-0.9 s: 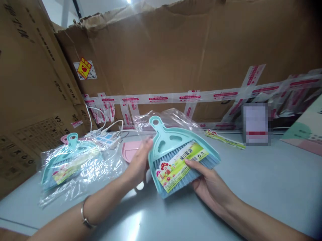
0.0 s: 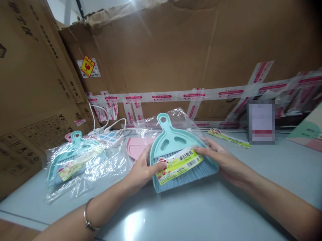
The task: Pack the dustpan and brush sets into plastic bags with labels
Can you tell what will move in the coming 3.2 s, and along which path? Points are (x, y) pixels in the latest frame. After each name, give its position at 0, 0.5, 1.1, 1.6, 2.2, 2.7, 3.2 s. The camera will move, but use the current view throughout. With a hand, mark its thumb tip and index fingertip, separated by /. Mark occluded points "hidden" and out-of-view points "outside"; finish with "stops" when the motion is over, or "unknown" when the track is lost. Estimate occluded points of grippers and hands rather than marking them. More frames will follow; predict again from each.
teal dustpan and brush set: (181, 156) (177, 159) (171, 149) (171, 143) (174, 136) (166, 136) (172, 139)
yellow-green paper label: (179, 164) (173, 162) (169, 154) (167, 144) (171, 140) (162, 139) (171, 144)
clear plastic bag: (171, 131) (171, 141) (168, 144) (170, 149) (172, 144) (166, 139) (171, 139)
left hand: (168, 162)/(161, 144) (157, 150)/(156, 150) (159, 152)/(159, 143) (159, 149)/(158, 153) (164, 169)/(158, 141) (154, 149)/(151, 143) (152, 149)/(154, 146)
right hand: (192, 150)/(193, 140) (188, 153)/(183, 145) (189, 158)/(184, 148) (187, 154)/(190, 164) (196, 148)/(197, 158) (192, 179)/(199, 128) (196, 148)/(201, 130)

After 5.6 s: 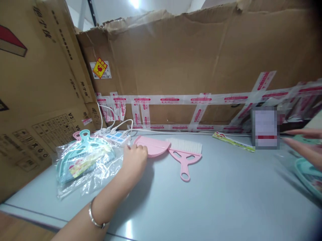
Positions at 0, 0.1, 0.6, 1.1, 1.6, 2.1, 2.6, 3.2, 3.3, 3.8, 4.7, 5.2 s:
pink dustpan: (153, 147) (153, 144) (193, 174) (189, 159) (176, 161) (173, 155) (165, 148) (167, 168) (167, 173) (187, 183) (188, 190) (187, 191)
pink brush with white bristles: (185, 154) (185, 154) hidden hidden hidden (186, 173) (221, 171) (197, 169) (195, 169) (186, 180) (183, 183) (183, 184)
left hand: (140, 156)/(144, 155) (138, 151)/(143, 151) (154, 148)/(165, 155) (169, 149)/(166, 139) (161, 145)/(162, 138) (156, 141)/(158, 135) (152, 138)/(151, 134) (167, 145)/(172, 144) (172, 149)/(178, 148) (183, 160)/(185, 160) (180, 154)/(176, 165) (180, 154)/(174, 165)

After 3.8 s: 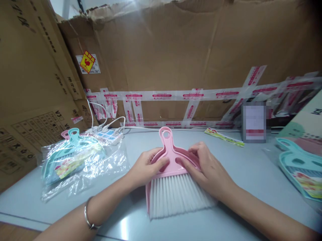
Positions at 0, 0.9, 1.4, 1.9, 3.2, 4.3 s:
pink dustpan: (174, 181) (174, 188) (173, 189) (174, 184) (170, 173) (171, 155)
pink brush with white bristles: (175, 177) (172, 181) (171, 182) (171, 176) (168, 166) (168, 150)
yellow-green paper label: (224, 137) (224, 137) (224, 137) (221, 135) (213, 160) (171, 153)
left hand: (171, 158)/(173, 158) (168, 152)/(164, 163) (168, 152)/(163, 163) (167, 154)/(166, 161) (161, 148)/(160, 152) (167, 153)/(156, 138)
right hand: (182, 159)/(188, 156) (177, 160)/(169, 158) (177, 160)/(169, 158) (216, 138)/(215, 135) (235, 157)/(221, 156) (189, 150)/(194, 140)

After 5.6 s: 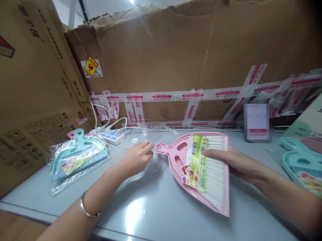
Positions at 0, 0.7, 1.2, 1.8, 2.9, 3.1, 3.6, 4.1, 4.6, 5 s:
pink dustpan: (199, 167) (191, 172) (182, 166) (192, 144) (181, 157) (179, 157) (173, 149) (174, 141) (171, 135) (173, 142)
pink brush with white bristles: (195, 165) (186, 168) (178, 159) (189, 140) (180, 152) (178, 152) (171, 145) (173, 137) (170, 131) (172, 138)
yellow-green paper label: (195, 163) (186, 168) (180, 161) (192, 146) (177, 156) (176, 157) (170, 150) (172, 143) (168, 140) (171, 145)
clear plastic bag: (146, 144) (155, 150) (163, 149) (175, 133) (174, 142) (175, 147) (170, 145) (172, 142) (168, 135) (171, 141)
left hand: (146, 152)/(146, 160) (165, 174)/(169, 172) (172, 189)/(182, 187) (133, 133)/(136, 129) (168, 158)/(167, 151) (166, 152)/(164, 151) (164, 164)/(166, 148) (163, 152)/(158, 142) (154, 144)/(155, 146) (158, 146)/(154, 134)
right hand: (200, 151)/(192, 144) (191, 155)/(184, 148) (183, 159)/(178, 153) (196, 145)/(198, 134) (188, 155)/(184, 150) (187, 156)/(183, 152) (191, 159)/(185, 150) (191, 149)/(196, 157) (196, 152)/(190, 141) (192, 149)/(193, 152)

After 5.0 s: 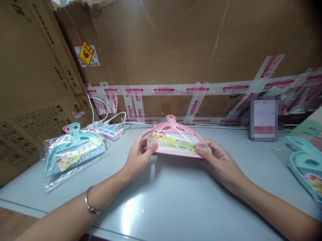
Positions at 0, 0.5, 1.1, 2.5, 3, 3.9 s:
pink dustpan: (176, 139) (179, 134) (179, 135) (174, 146) (221, 123) (177, 167)
pink brush with white bristles: (175, 135) (178, 130) (177, 130) (171, 141) (172, 147) (174, 161)
yellow-green paper label: (174, 143) (177, 142) (176, 144) (180, 154) (199, 152) (240, 147)
clear plastic bag: (175, 139) (177, 134) (177, 135) (170, 142) (112, 121) (107, 125)
left hand: (159, 143)/(155, 130) (161, 150)/(150, 126) (161, 151)/(158, 136) (157, 142)/(163, 150) (113, 119)/(79, 109) (172, 174)/(176, 149)
right hand: (196, 147)/(196, 151) (199, 149)/(209, 149) (202, 149)/(203, 152) (192, 151)/(201, 147) (241, 131)/(240, 125) (178, 162)/(174, 152)

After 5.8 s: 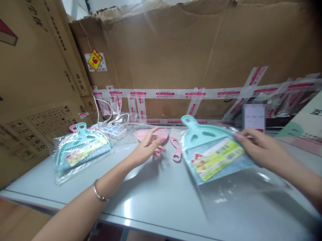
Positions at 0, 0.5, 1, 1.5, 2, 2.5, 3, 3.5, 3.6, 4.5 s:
teal dustpan and brush set: (214, 151) (169, 155) (165, 146) (172, 141) (176, 140) (171, 138) (162, 139) (163, 141) (171, 146) (175, 151)
yellow-green paper label: (217, 160) (171, 159) (168, 149) (178, 148) (192, 159) (191, 161) (210, 148) (221, 148) stops
clear plastic bag: (224, 169) (177, 163) (165, 144) (169, 131) (171, 130) (166, 133) (157, 129) (158, 126) (164, 125) (115, 119)
left hand: (162, 136)/(161, 128) (158, 142)/(144, 125) (148, 129)/(136, 123) (148, 126)/(140, 112) (152, 125)/(153, 127) (146, 122)/(145, 125) (132, 119)/(132, 122) (133, 120)/(134, 123) (139, 123)/(138, 126) (162, 142)/(164, 133)
right hand: (232, 133)/(240, 140) (181, 131)/(187, 138) (188, 141)/(190, 146) (184, 146)/(179, 144) (187, 145)/(184, 140) (185, 147)/(187, 145) (203, 136)/(210, 133) (179, 146)/(183, 143) (182, 145)/(182, 142) (195, 138)/(199, 131)

